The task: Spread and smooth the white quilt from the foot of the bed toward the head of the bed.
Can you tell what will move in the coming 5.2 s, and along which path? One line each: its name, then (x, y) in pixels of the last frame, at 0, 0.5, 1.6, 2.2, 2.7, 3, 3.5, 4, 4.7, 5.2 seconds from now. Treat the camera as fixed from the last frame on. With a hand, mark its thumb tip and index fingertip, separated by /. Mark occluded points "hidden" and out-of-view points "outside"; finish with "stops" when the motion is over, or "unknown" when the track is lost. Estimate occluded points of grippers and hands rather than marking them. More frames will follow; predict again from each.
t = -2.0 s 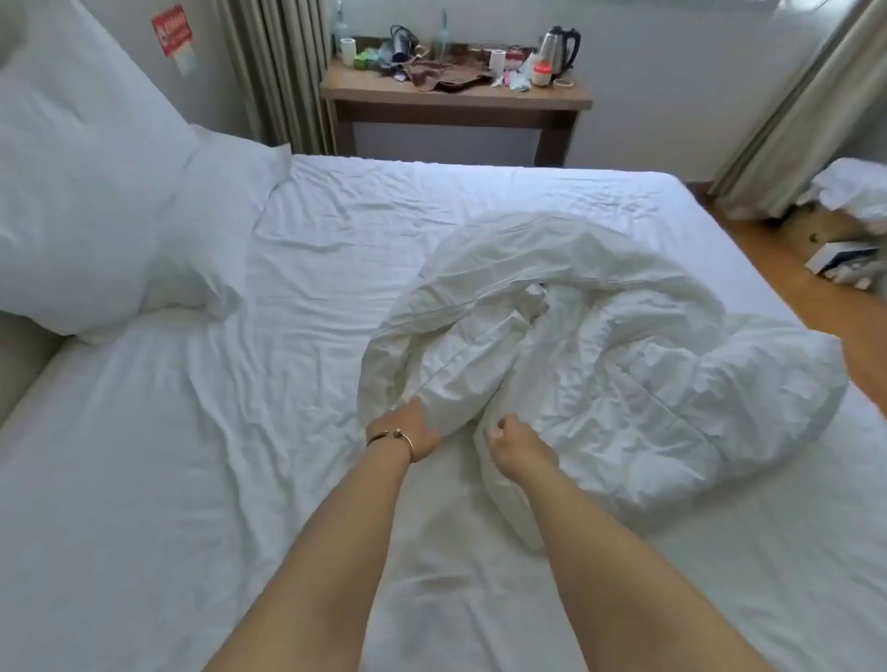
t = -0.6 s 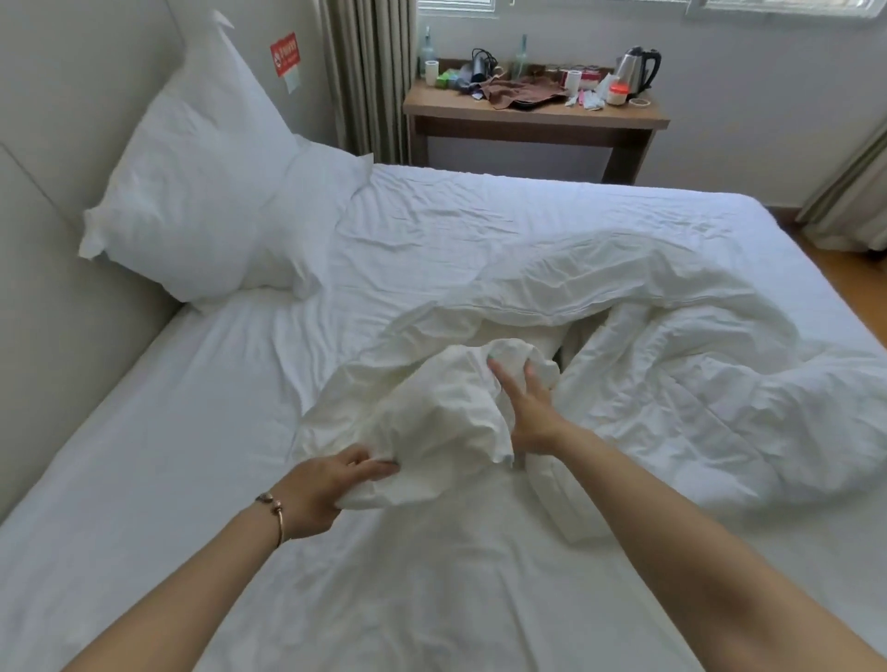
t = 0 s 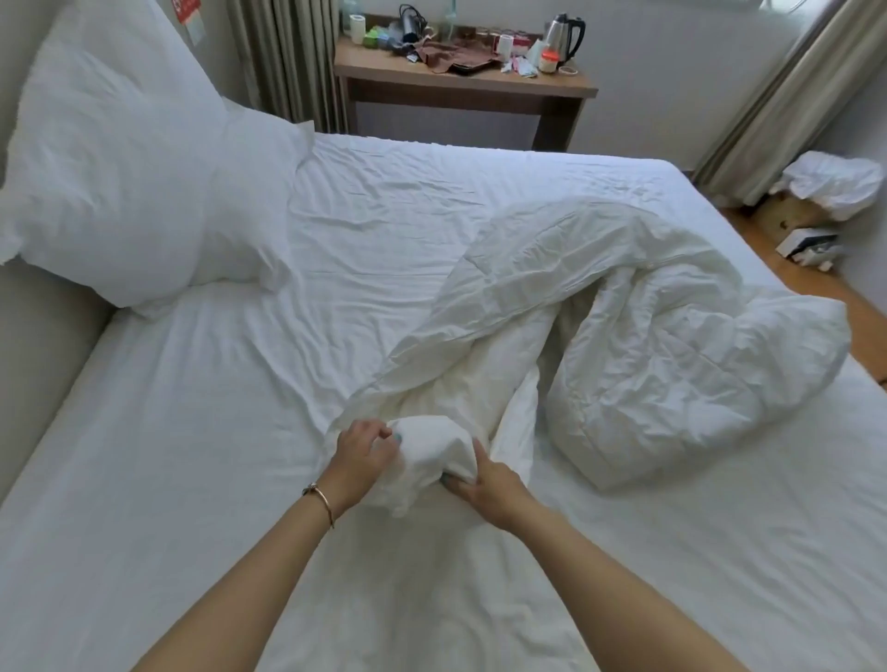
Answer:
white quilt: (596, 333) (556, 364) (621, 321) (628, 312) (612, 328) (601, 328) (602, 320) (579, 323) (554, 322) (523, 327)
left hand: (402, 437)/(396, 445) (330, 626)/(342, 610) (551, 359)/(555, 315) (508, 290)/(507, 287) (551, 417)/(551, 371) (486, 428)/(511, 390) (403, 399)/(434, 368) (324, 384)/(363, 361) (450, 325)/(469, 307) (461, 338)/(468, 329)
right hand: (439, 473)/(460, 437) (441, 584)/(450, 550) (572, 363)/(607, 330) (642, 393)/(638, 351) (616, 409)/(654, 376) (627, 452)/(638, 402) (672, 460)/(671, 414) (491, 436)/(509, 396) (491, 441)/(502, 416) (457, 376)/(460, 355)

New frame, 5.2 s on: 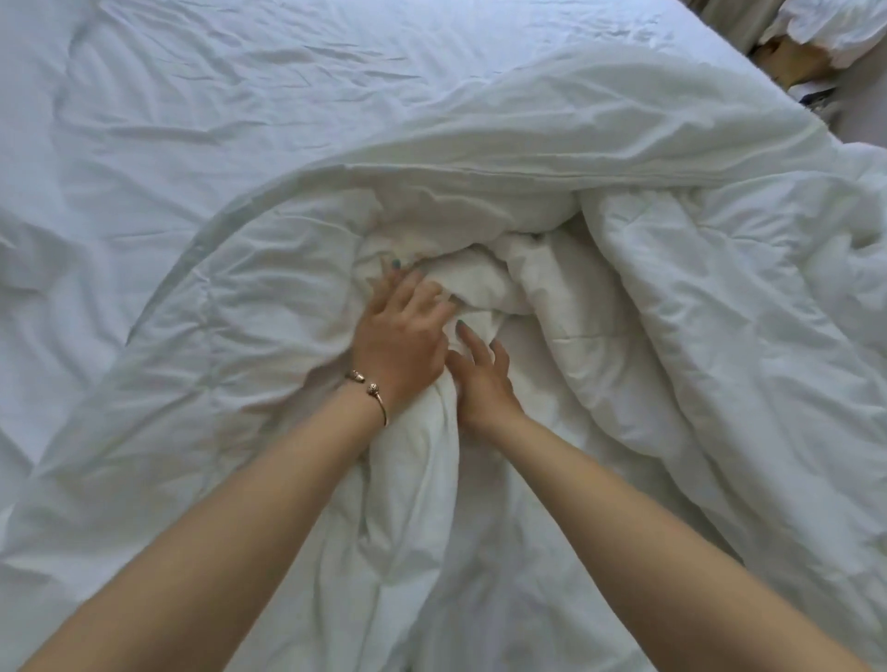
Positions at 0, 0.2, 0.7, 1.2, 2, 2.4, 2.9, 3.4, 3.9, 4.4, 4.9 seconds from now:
white quilt: (554, 291) (552, 297) (575, 408) (539, 487) (542, 536) (620, 596) (745, 531) outside (801, 400) (699, 284) (652, 278)
left hand: (430, 330)/(440, 307) (447, 436)/(426, 360) outside outside outside outside outside outside outside/(844, 288) (659, 315)/(624, 220) (628, 292)/(592, 217)
right hand: (434, 395)/(431, 352) (457, 410)/(468, 407) outside outside/(570, 645) outside outside outside outside outside (766, 308)/(753, 195) (701, 285)/(688, 197)

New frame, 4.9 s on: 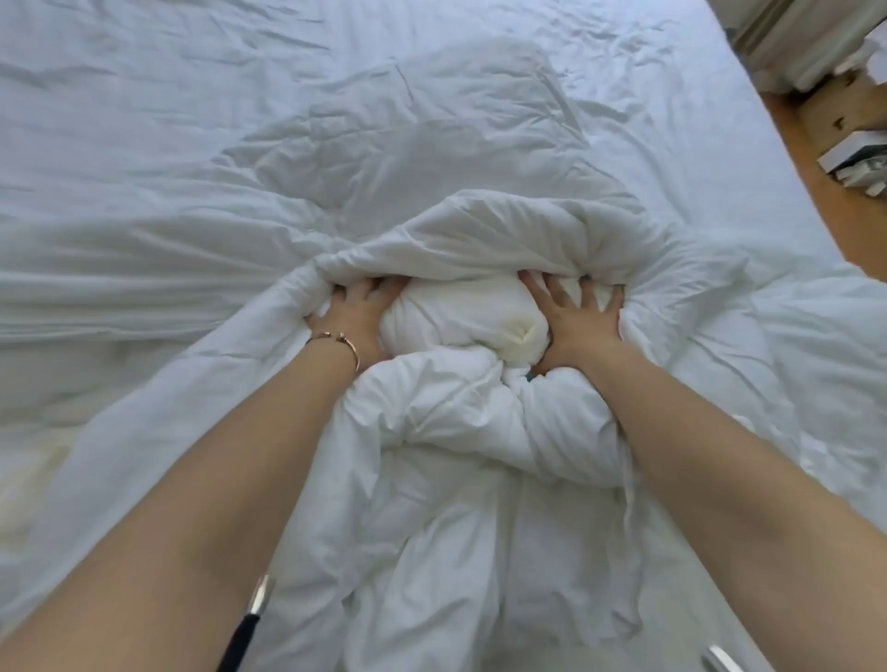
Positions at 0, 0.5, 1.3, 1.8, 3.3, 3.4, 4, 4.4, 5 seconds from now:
white quilt: (430, 360) (368, 443) (355, 588) (322, 615) outside outside outside outside outside
left hand: (416, 365)/(405, 266) outside/(484, 653) outside outside outside outside outside outside outside
right hand: (520, 373)/(528, 267) (511, 671)/(507, 598) outside outside outside outside outside outside outside

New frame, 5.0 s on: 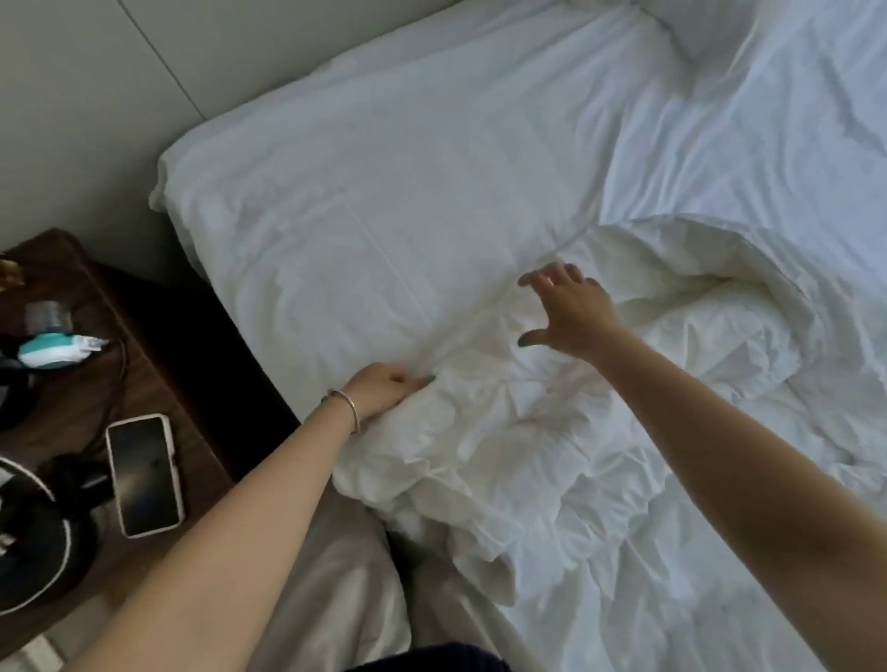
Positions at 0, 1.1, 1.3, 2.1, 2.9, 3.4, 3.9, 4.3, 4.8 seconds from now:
white quilt: (665, 443) (487, 290) (487, 295) (666, 516) outside outside outside outside outside
left hand: (442, 370)/(410, 397) (338, 201)/(305, 134) (350, 218)/(310, 138) (418, 501)/(409, 439) outside outside outside outside outside
right hand: (517, 346)/(519, 284) (392, 176)/(397, 149) (380, 215)/(389, 176) (432, 569)/(466, 517) outside outside outside outside outside

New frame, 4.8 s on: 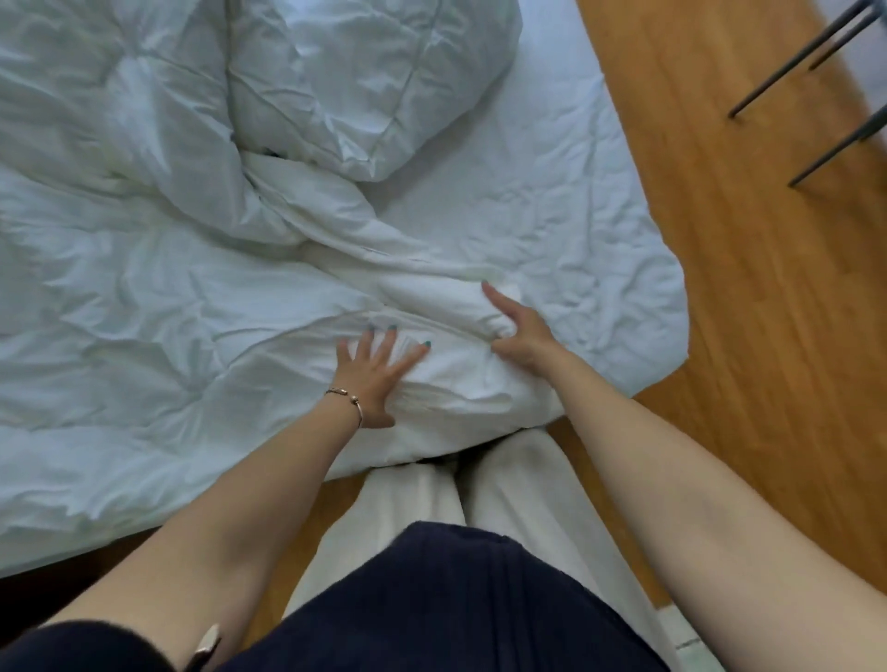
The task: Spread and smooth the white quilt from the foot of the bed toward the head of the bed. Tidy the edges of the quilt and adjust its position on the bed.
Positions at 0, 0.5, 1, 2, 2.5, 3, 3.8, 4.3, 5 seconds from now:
white quilt: (222, 263) (370, 258) (405, 284) (386, 253) (386, 253) (386, 253) (386, 253) (308, 234) (337, 187)
left hand: (391, 416)/(425, 337) (587, 359)/(642, 314) (652, 385)/(627, 344) (832, 282)/(800, 269) (748, 110)/(718, 106) (641, 52)/(621, 71) (449, 85)/(412, 118) (454, 190)/(393, 181) (591, 97)/(530, 98)
right hand: (502, 343)/(488, 282) (719, 309)/(683, 259) (724, 338)/(721, 291) (845, 307)/(822, 304) (794, 108)/(774, 115) (682, 7)/(670, 22) (464, 38)/(398, 13) (420, 45)/(387, 75) outside/(451, 22)

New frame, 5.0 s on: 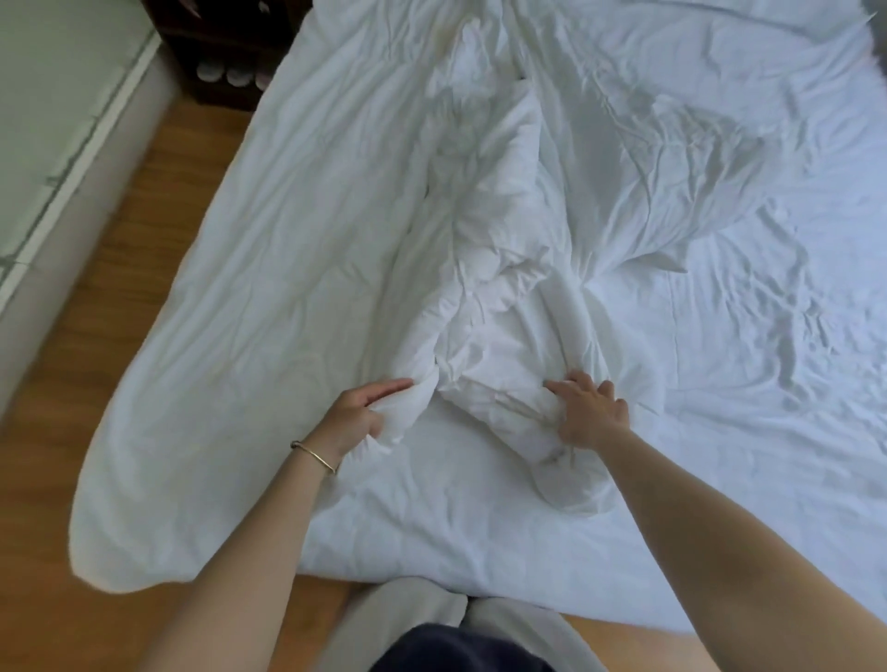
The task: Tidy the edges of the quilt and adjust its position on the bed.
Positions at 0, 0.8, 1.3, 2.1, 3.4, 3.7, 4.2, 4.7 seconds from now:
white quilt: (437, 249) (448, 262) (486, 258) (615, 293) (537, 314) (519, 305) (516, 342) (512, 350)
left hand: (377, 435)/(413, 387) (584, 483)/(612, 409) (654, 420)/(621, 401) (866, 581)/(876, 523) (559, 463)/(560, 416) (515, 426)/(541, 369) (508, 527)/(531, 499) (504, 615)/(486, 541)
right hand: (565, 429)/(545, 382) (595, 503)/(656, 441) (710, 457)/(727, 395) outside (613, 519)/(625, 481) (580, 483)/(603, 415) (673, 551)/(623, 522) (669, 648)/(656, 592)

